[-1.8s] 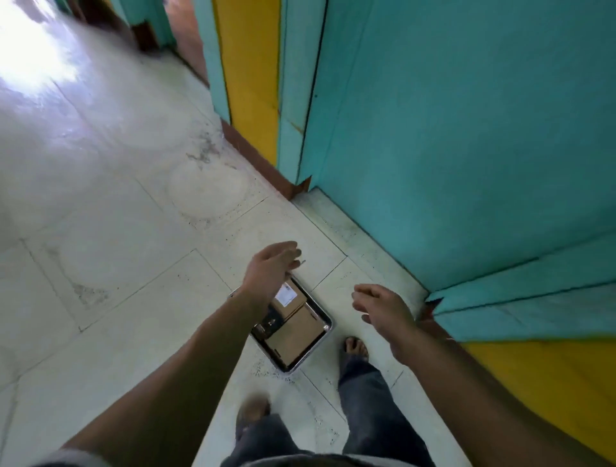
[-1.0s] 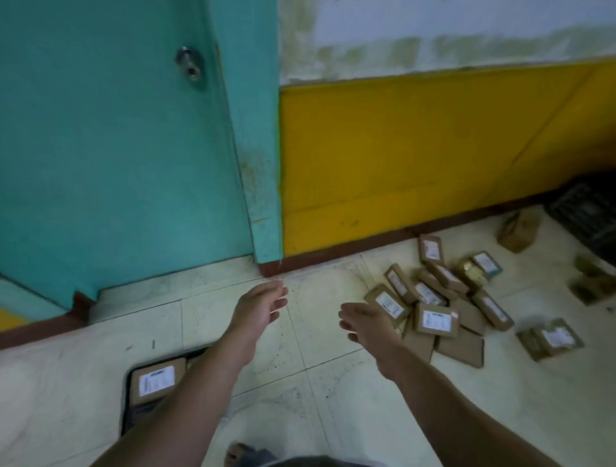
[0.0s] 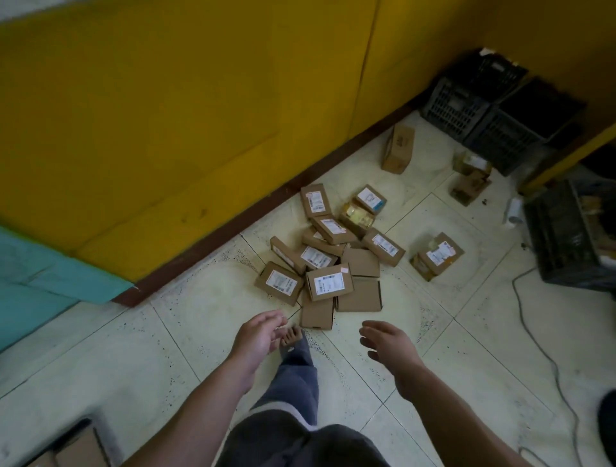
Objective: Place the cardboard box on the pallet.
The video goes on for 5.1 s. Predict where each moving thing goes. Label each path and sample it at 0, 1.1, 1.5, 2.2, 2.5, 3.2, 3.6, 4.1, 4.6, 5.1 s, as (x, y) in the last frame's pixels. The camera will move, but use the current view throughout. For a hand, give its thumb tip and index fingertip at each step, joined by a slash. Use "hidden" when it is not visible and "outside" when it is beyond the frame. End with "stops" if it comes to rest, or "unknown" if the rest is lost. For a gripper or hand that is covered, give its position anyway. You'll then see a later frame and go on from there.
cardboard box with white label and red-edged sticker: (329, 282) (329, 282) (330, 280) (332, 283) (328, 263) (317, 232) (303, 286) outside outside outside
left hand: (278, 316)/(285, 311) (312, 277)/(314, 275) (314, 285)/(304, 286) (315, 292)/(318, 286) (305, 274)/(306, 263) (289, 259)/(280, 249) (292, 350)/(292, 327) outside outside outside
right hand: (363, 330)/(360, 324) (363, 271)/(362, 272) (350, 279)/(351, 276) (355, 280)/(349, 280) (357, 262)/(349, 259) (364, 218)/(354, 214) (350, 248)/(342, 249) (230, 466)/outside outside outside

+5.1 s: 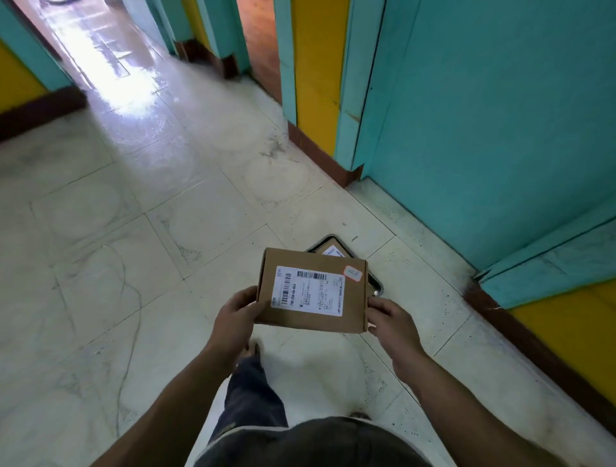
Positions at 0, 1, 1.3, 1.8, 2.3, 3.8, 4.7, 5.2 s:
cardboard box with white label and red-edged sticker: (313, 291) (302, 208) (311, 212) (334, 238) (339, 249) (341, 213) hidden hidden
left hand: (264, 301)/(266, 289) (273, 202)/(283, 203) (287, 203)/(294, 206) (316, 232)/(322, 231) (323, 242)/(328, 243) (332, 216)/(337, 219) (365, 275)/(373, 287) outside
right hand: (367, 310)/(361, 300) (324, 235)/(325, 227) (324, 241)/(322, 234) (340, 258)/(344, 255) (343, 267)/(347, 265) (345, 255)/(343, 253) (318, 357)/(336, 371) outside

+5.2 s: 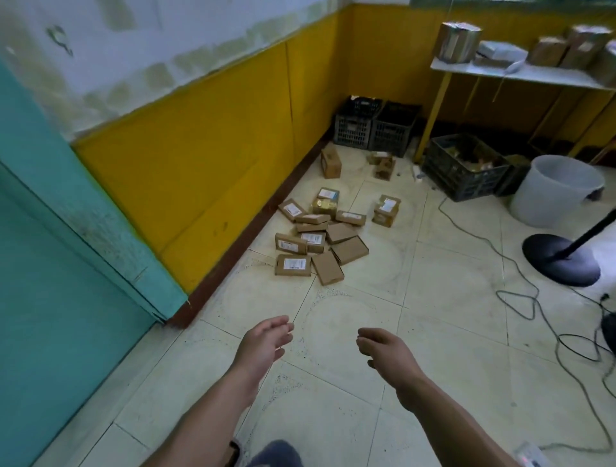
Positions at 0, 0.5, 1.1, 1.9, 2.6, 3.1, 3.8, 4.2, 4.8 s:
plain flat brown cardboard box: (291, 244) (291, 244) (291, 244) (291, 244) (290, 245) (291, 247) (306, 217) (301, 207) (291, 202)
left hand: (285, 326)/(292, 320) (293, 226)/(297, 224) (296, 175)/(299, 175) (277, 209)/(279, 210) (280, 232)/(281, 232) (275, 231)/(274, 234) (289, 211)/(284, 214) (284, 207)/(279, 206) (288, 209)/(280, 208)
right hand: (359, 342)/(356, 332) (344, 237)/(343, 236) (340, 182)/(340, 184) (307, 212)/(308, 217) (302, 241)/(303, 242) (306, 237)/(305, 238) (327, 201)/(326, 203) (326, 193)/(325, 194) (327, 178)/(326, 181)

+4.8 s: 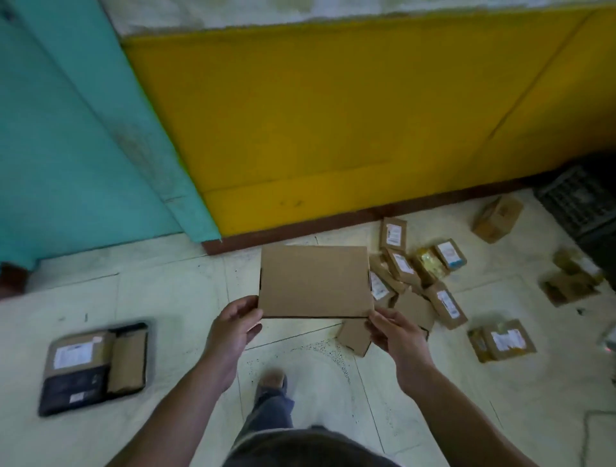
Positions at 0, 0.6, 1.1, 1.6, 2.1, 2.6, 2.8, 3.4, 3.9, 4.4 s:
plain flat brown cardboard box: (315, 281) (170, 405) outside outside outside outside outside (44, 404) (53, 398) (17, 398)
left hand: (260, 313)/(260, 298) outside outside outside outside outside outside (6, 432)/(15, 424) (18, 424)/(29, 418) outside
right hand: (369, 316)/(367, 313) (252, 395)/(249, 390) outside outside outside outside outside (69, 419)/(71, 414) (72, 418)/(69, 417) (35, 421)/(41, 420)

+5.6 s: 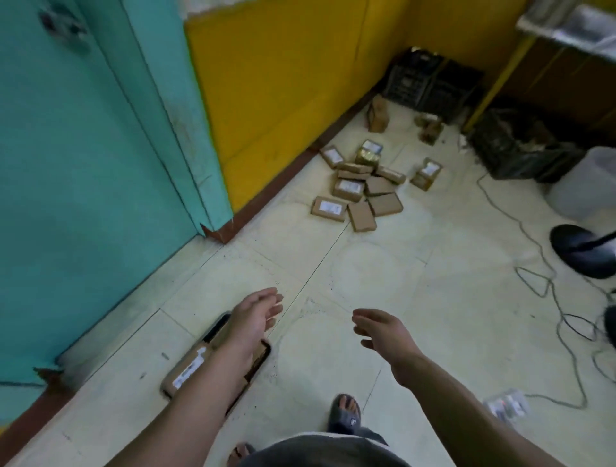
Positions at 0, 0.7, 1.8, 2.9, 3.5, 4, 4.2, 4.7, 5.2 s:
plain flat brown cardboard box: (362, 216) (362, 216) (362, 216) (360, 214) (367, 213) (381, 178) (382, 154) (382, 117) (378, 130)
left hand: (273, 298)/(279, 290) (373, 220)/(377, 218) (390, 146)/(391, 148) (358, 219)/(351, 221) (364, 215)/(362, 217) (373, 181)/(369, 181) (374, 156)/(371, 156) (381, 125)/(373, 123) (401, 140)/(387, 139)
right hand: (358, 317)/(351, 313) (436, 252)/(429, 250) (436, 159)/(432, 160) (377, 221)/(375, 220) (381, 218)/(377, 217) (398, 181)/(392, 178) (404, 155)/(398, 153) (413, 112)/(408, 107) (413, 118)/(412, 114)

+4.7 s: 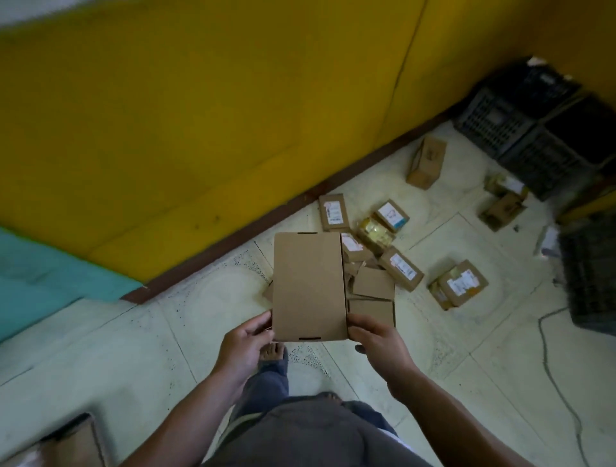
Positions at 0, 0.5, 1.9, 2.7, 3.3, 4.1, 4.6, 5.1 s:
plain flat brown cardboard box: (309, 286) (207, 405) outside outside outside outside outside outside
left hand: (272, 334)/(270, 311) outside outside outside outside outside outside outside
right hand: (353, 328)/(342, 315) (285, 426)/(260, 446) outside outside outside outside outside outside

